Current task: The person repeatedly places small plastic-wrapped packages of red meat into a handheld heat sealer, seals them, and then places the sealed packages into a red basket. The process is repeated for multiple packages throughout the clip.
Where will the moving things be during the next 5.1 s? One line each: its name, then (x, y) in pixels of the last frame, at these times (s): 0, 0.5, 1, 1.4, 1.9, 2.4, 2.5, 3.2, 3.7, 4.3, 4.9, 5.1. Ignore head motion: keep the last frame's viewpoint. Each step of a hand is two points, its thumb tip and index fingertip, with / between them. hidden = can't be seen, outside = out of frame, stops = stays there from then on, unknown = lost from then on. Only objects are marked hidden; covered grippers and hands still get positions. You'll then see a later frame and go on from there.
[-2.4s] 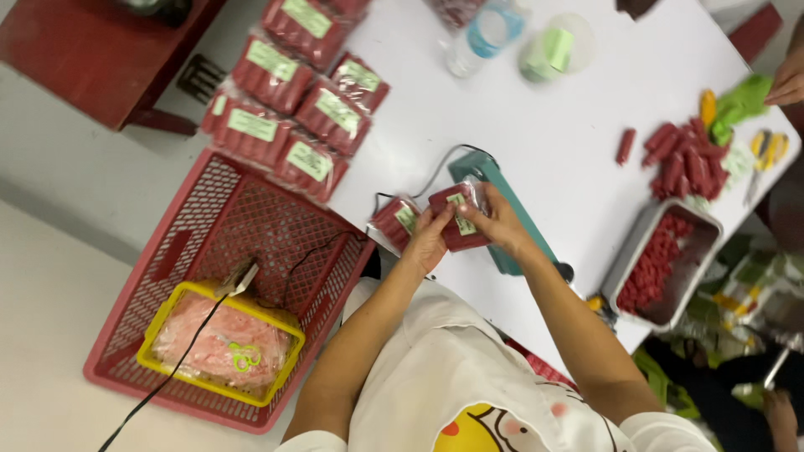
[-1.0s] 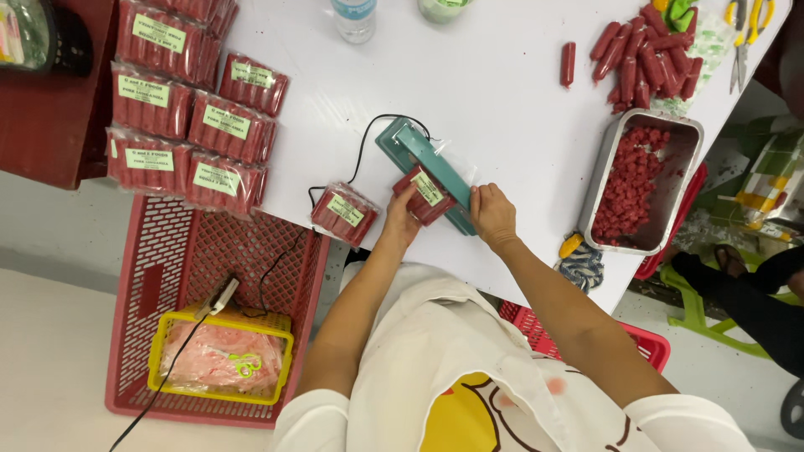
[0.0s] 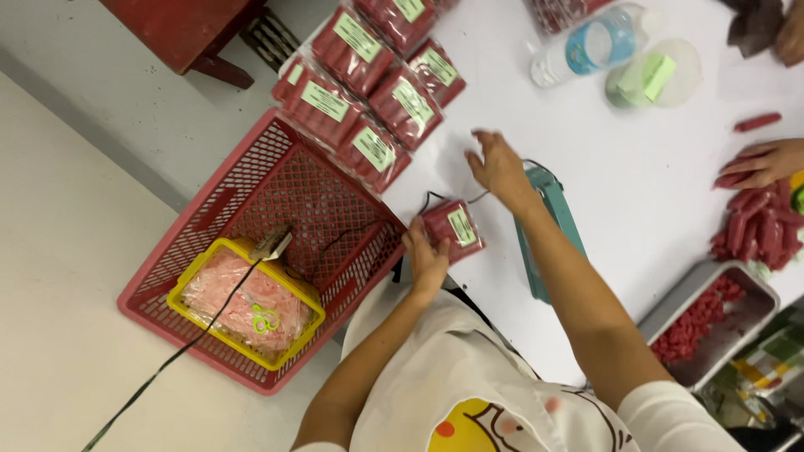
labeled pack of red sausages: (436, 72) (463, 87) (534, 269) (525, 280) (533, 249) (534, 247) (540, 249) (469, 245) (482, 243) (639, 386) outside outside
left hand: (449, 242)/(419, 219) (447, 240)/(419, 210) (526, 257)/(521, 245) (519, 266)/(512, 252) (520, 230)/(514, 225) (526, 229)/(505, 225) (528, 234)/(506, 229) (452, 240)/(434, 226) (456, 212)/(437, 210) (535, 298)/(530, 314) (547, 444)/(537, 444) outside
right hand: (469, 154)/(474, 133) (455, 86)/(475, 84) (578, 235)/(585, 246) (569, 269)/(582, 267) (562, 266)/(563, 269) (565, 263)/(565, 267) (568, 261)/(567, 266) (459, 245)/(467, 230) (456, 212)/(457, 211) (522, 342)/(558, 329) outside/(540, 451) outside

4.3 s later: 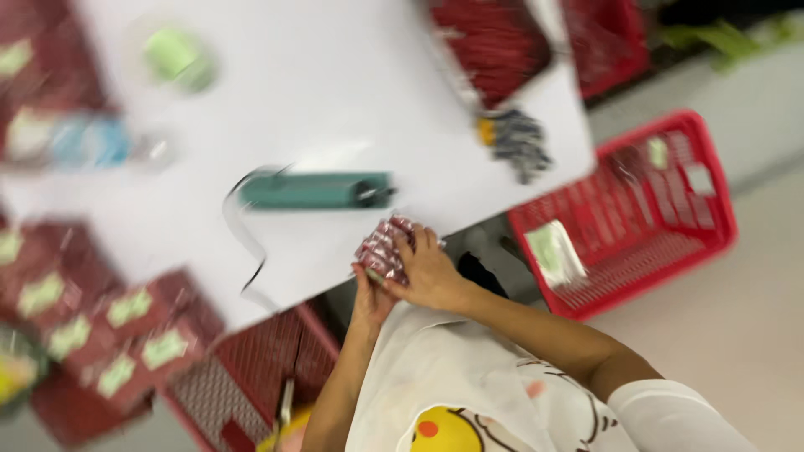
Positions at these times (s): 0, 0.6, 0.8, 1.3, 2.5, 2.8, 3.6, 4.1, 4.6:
labeled pack of red sausages: (389, 249) (731, 194) (758, 178) (732, 167) (652, 200) hidden hidden hidden hidden
labeled pack of red sausages: (138, 308) (138, 308) (138, 308) (138, 308) (138, 308) (138, 308) (183, 274) (212, 249) (319, 264)
labeled pack of red sausages: (170, 348) (170, 348) (170, 348) (170, 348) (170, 348) (170, 348) (212, 299) (203, 283) (203, 283)
left hand: (352, 253)/(395, 238) (602, 216)/(599, 225) (637, 205)/(635, 209) (650, 179)/(611, 185) (425, 255)/(426, 241) (257, 320)/(266, 318) (210, 294)/(216, 304) (208, 291)/(179, 307) (308, 254)/(312, 254)
right hand: (383, 286)/(396, 233) (603, 231)/(614, 220) (638, 216)/(641, 207) (654, 215)/(663, 218) (445, 275)/(432, 272) (280, 262)/(271, 264) (180, 274)/(198, 240) (220, 242)/(229, 222) (328, 188)/(325, 171)

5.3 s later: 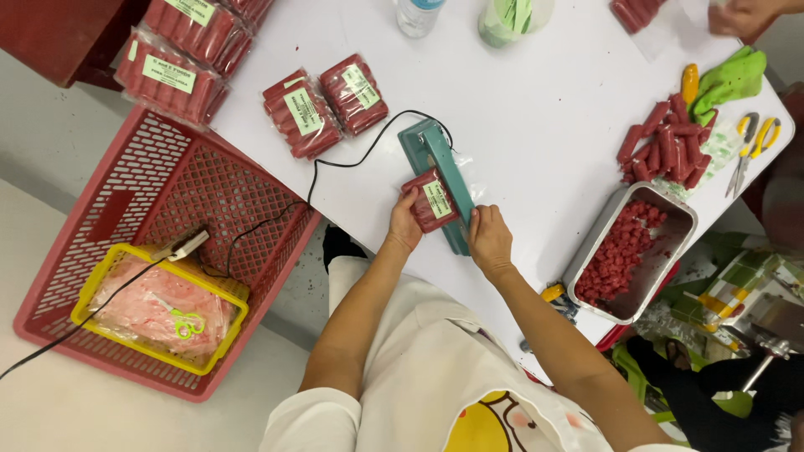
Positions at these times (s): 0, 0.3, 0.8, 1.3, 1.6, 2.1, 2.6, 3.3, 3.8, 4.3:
labeled pack of red sausages: (432, 201) (431, 199) (426, 196) (372, 199) (361, 199) (363, 193) (363, 193) (363, 193) (363, 193) hidden
labeled pack of red sausages: (354, 94) (354, 94) (354, 94) (354, 94) (347, 93) (400, 218) (421, 214) (423, 191) (425, 200) (364, 199)
left hand: (417, 185)/(417, 185) (411, 183)/(419, 187) (420, 183)/(418, 183) (366, 177)/(374, 177) (367, 193)/(361, 182) (396, 190)/(408, 189) (420, 193)/(415, 190) (423, 168)/(411, 172) (420, 193)/(411, 182) (374, 194)/(357, 188)
right hand: (475, 211)/(476, 215) (473, 210)/(475, 213) (474, 208)/(476, 211) (383, 198)/(398, 183) (346, 112)/(371, 76) (392, 213)/(415, 209) (466, 204)/(478, 213) (463, 203)/(470, 211) (470, 198)/(482, 191) (376, 164)/(382, 149)

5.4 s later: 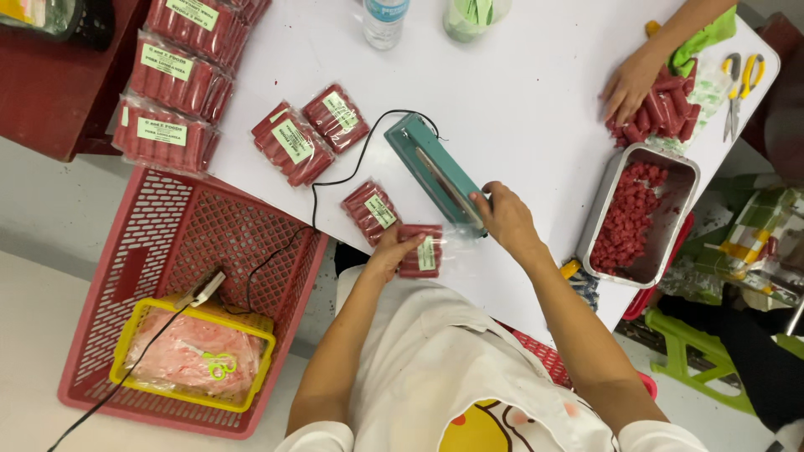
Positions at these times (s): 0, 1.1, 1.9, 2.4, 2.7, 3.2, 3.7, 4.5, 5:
labeled pack of red sausages: (421, 251) (424, 188) (373, 215) (364, 211) (364, 211) (364, 211) (364, 211) (364, 211) hidden
labeled pack of red sausages: (335, 118) (335, 118) (335, 118) (365, 145) (409, 212) (422, 188) (415, 192) (395, 235) (373, 215)
left hand: (429, 238)/(417, 229) (420, 173)/(414, 177) (377, 219)/(344, 215) (349, 196)/(327, 186) (404, 200)/(399, 198) (416, 179)/(407, 176) (410, 174)/(395, 180) (371, 220)/(368, 220) (375, 226)/(336, 216)
right hand: (473, 195)/(486, 194) (470, 189)/(477, 198) (355, 144)/(357, 129) (355, 153)/(363, 131) (466, 160)/(476, 163) (465, 193)/(475, 198) (456, 201)/(467, 203) (393, 232)/(399, 210) (355, 127)/(356, 106)

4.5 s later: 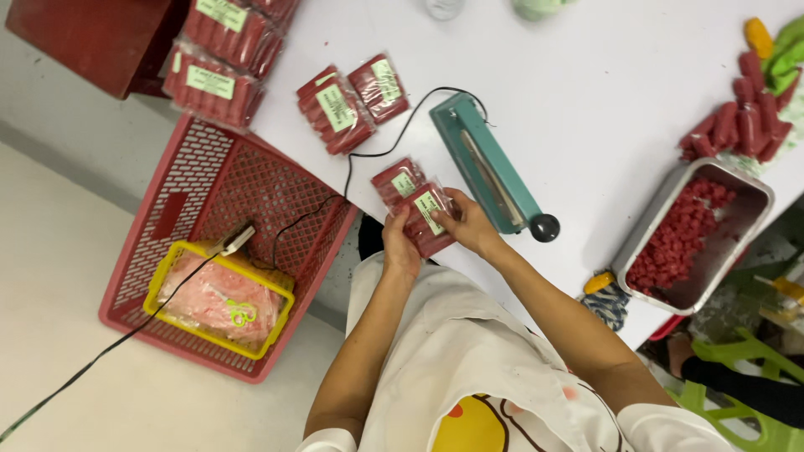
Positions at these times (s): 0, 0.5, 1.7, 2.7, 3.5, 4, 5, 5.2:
teal heat sealer: (490, 166) (490, 166) (480, 159) (478, 155) (487, 163) stops
labeled pack of red sausages: (428, 218) (408, 194) (400, 185) (400, 185) (400, 185) hidden hidden hidden
labeled pack of red sausages: (379, 87) (379, 87) (463, 212) (465, 179) (435, 215) (400, 190) (550, 381) (559, 419)
left hand: (406, 200)/(403, 200) (409, 206)/(370, 189) (468, 201)/(451, 203) (471, 169)/(450, 168) (422, 196)/(417, 187) (400, 196)/(372, 183) (567, 394)/(556, 360) (555, 413)/(551, 409)
right hand: (426, 216)/(436, 194) (405, 100)/(409, 78) (505, 180)/(521, 177) (509, 180)/(510, 187) (438, 207)/(446, 190) (400, 180)/(425, 163) (566, 386)/(551, 375) (573, 425)/(570, 424)

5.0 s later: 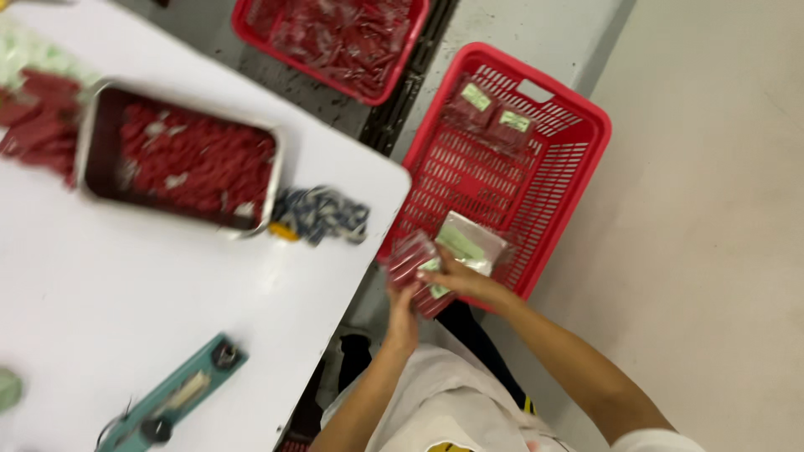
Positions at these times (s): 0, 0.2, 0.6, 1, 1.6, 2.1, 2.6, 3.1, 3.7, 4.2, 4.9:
labeled pack of red sausages: (421, 272) (501, 202) (544, 158) (544, 147) (548, 146) (549, 129) (549, 129) (549, 129) (549, 129) hidden hidden
left hand: (423, 271)/(400, 258) (492, 209)/(493, 206) (541, 170)/(544, 163) (533, 160)/(536, 164) (562, 143)/(520, 160) (534, 112)/(496, 154) (508, 92)/(477, 133) (482, 153)/(460, 158) (350, 366)/(355, 351) outside outside
right hand: (413, 274)/(430, 244) (494, 205)/(509, 181) (530, 162)/(540, 139) (535, 147)/(535, 121) (586, 130)/(619, 108) (562, 136)/(590, 107) (557, 143)/(588, 106) (551, 130)/(562, 111) (317, 377)/(314, 377) outside outside

